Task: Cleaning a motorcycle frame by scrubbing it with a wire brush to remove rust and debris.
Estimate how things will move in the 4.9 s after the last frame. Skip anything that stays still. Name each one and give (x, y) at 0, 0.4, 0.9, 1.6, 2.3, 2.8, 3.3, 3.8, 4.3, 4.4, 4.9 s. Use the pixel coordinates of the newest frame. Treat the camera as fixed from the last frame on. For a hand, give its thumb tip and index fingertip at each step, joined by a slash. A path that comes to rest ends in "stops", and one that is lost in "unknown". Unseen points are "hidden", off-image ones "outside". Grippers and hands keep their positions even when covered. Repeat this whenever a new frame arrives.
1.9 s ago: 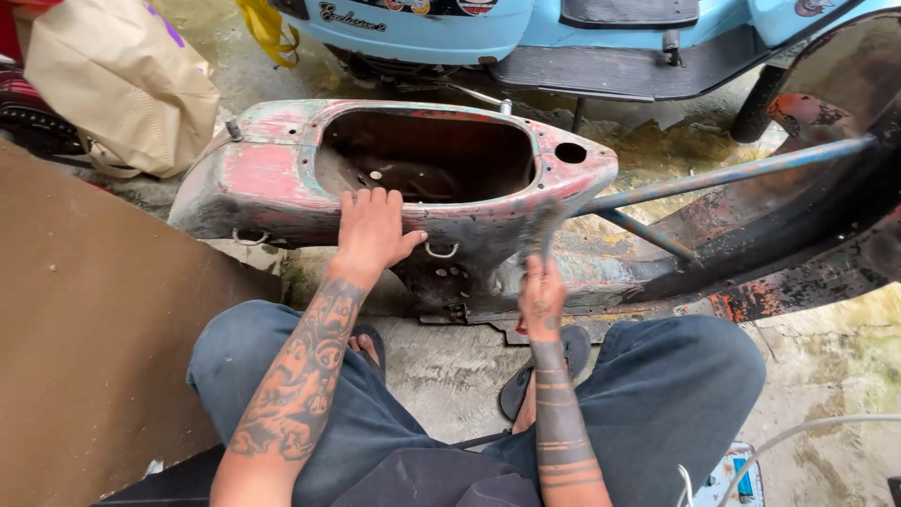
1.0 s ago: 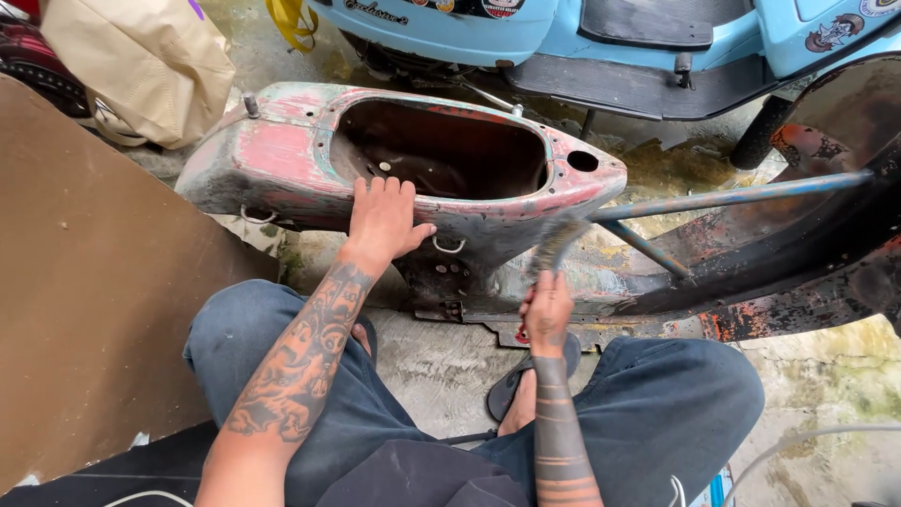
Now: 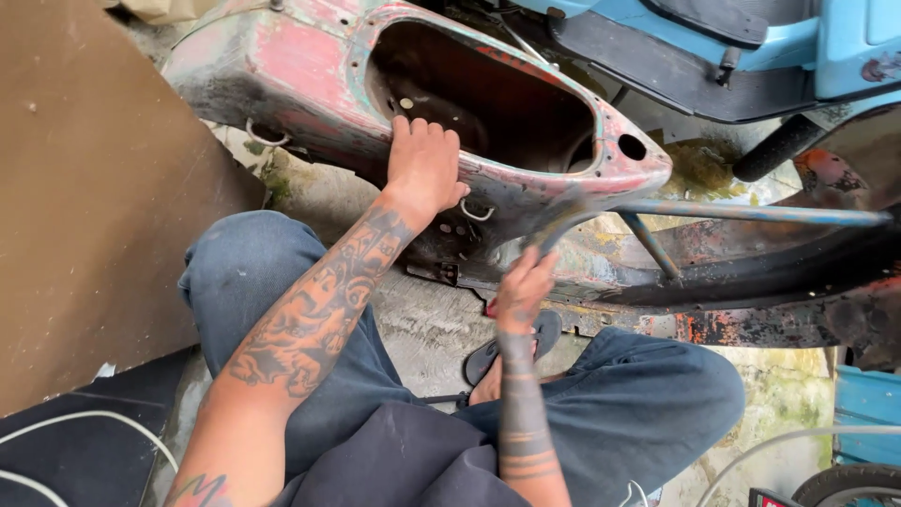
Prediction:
wire brush with red and grey handle: (538, 246) (560, 227) (588, 211) (588, 206) (569, 262) (561, 260) (564, 262) (552, 264) (550, 260) (555, 260) (518, 257)
right hand: (529, 256)/(536, 247) (548, 230)/(556, 235) (577, 217)/(571, 223) (579, 215)/(574, 225) (565, 261)/(558, 259) (557, 263)/(548, 272) (555, 274)/(578, 253) (545, 278)/(564, 250) (547, 277)/(567, 249) (552, 276)/(573, 247) (513, 273)/(534, 241)

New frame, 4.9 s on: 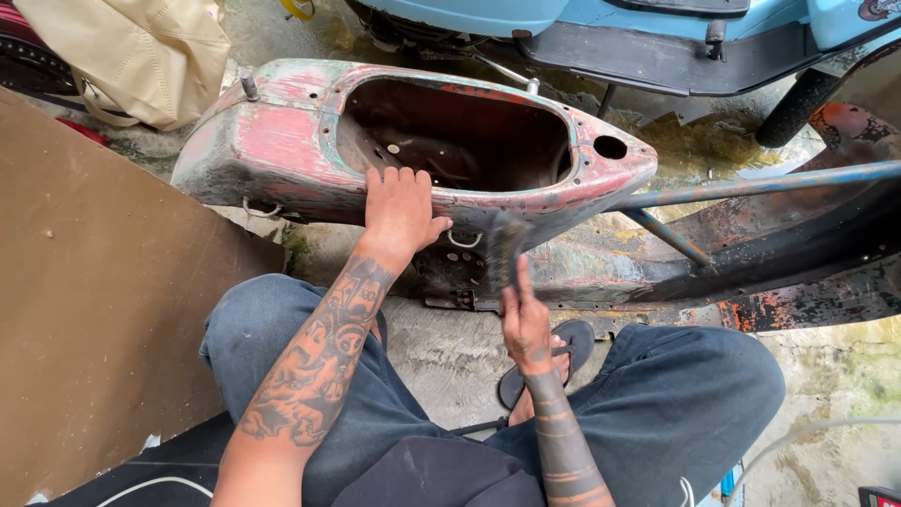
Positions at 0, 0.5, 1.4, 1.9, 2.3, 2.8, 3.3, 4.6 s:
wire brush with red and grey handle: (511, 276) (548, 268) (579, 255) (533, 264) (550, 263) (571, 261) (604, 276) (619, 275)
left hand: (446, 223)/(417, 192) (447, 223)/(418, 192) (448, 221)/(417, 190) (450, 222)/(418, 189) (447, 221)/(417, 189) (447, 223)/(417, 192) (468, 228)/(438, 193) (569, 195)/(537, 191)
right hand: (509, 293)/(524, 257) (543, 283)/(564, 251) (571, 263)/(601, 235) (524, 282)/(543, 247) (542, 273)/(562, 241) (564, 269)/(593, 239) (597, 277)/(632, 257) (611, 280)/(645, 268)

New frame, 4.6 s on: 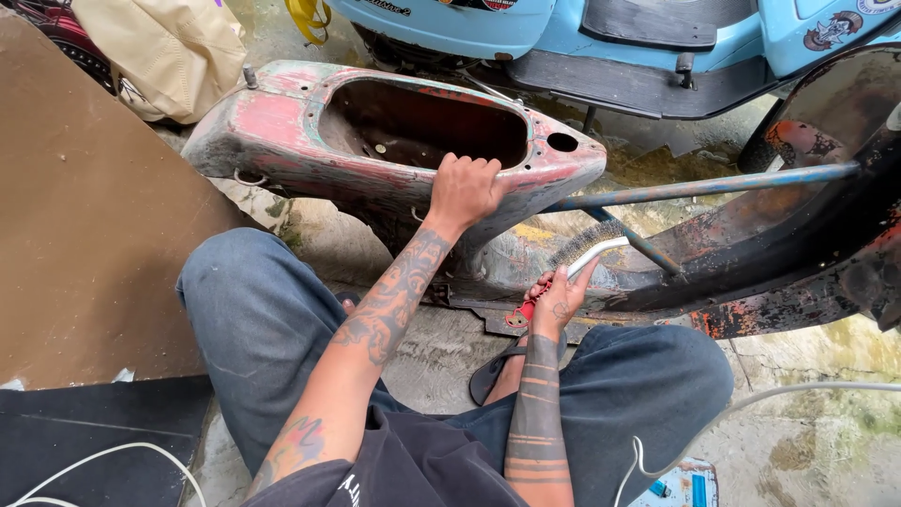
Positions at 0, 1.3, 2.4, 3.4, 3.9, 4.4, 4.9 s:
wire brush with red and grey handle: (573, 265) (539, 259) (504, 248) (458, 257) (456, 269) (458, 242) (479, 200)
left hand: (516, 178)/(490, 177) (487, 208)/(485, 175) (422, 182)/(394, 177) stops
right hand: (565, 268)/(597, 259) (529, 263)/(561, 250) (500, 248)/(536, 230) (450, 275)/(473, 246) (447, 290)/(471, 260) (456, 262)/(474, 234) (474, 213)/(505, 184)

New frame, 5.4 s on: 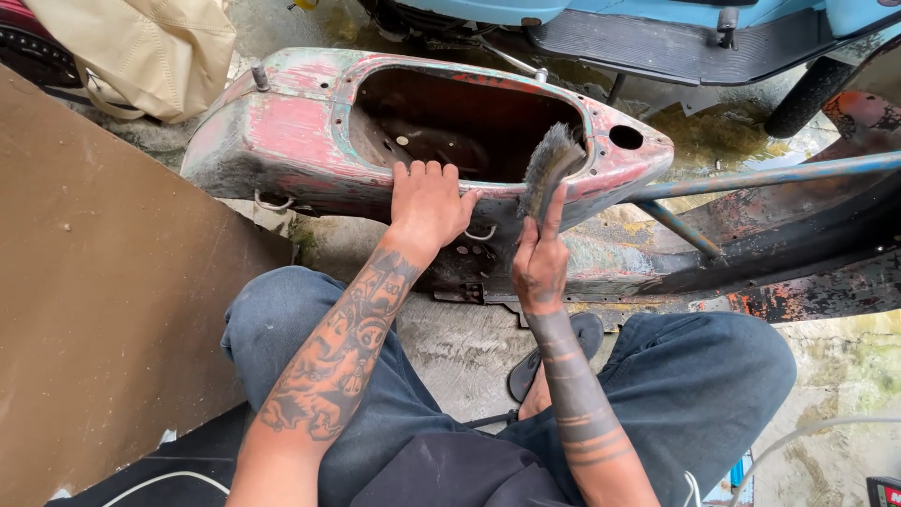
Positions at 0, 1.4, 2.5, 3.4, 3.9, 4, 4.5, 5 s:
wire brush with red and grey handle: (542, 200) (525, 272) (552, 323) (544, 304) stops
left hand: (478, 192)/(444, 184) (477, 190)/(445, 183) (515, 212)/(494, 192) (519, 212)/(496, 187) (515, 206)/(494, 188) stops
right hand: (533, 226)/(567, 190) (523, 295)/(534, 263) (541, 336)/(562, 299) (538, 316)/(559, 284) stops

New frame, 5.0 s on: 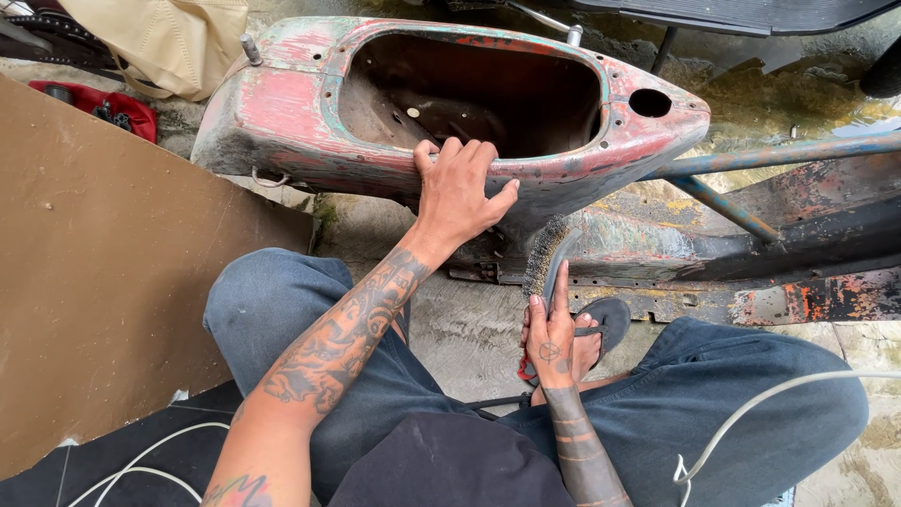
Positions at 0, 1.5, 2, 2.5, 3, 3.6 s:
left hand: (513, 184)/(493, 165) (515, 183)/(491, 166) (512, 186)/(490, 167) (518, 185)/(489, 168) (512, 225)/(530, 173) (496, 242)/(514, 186)

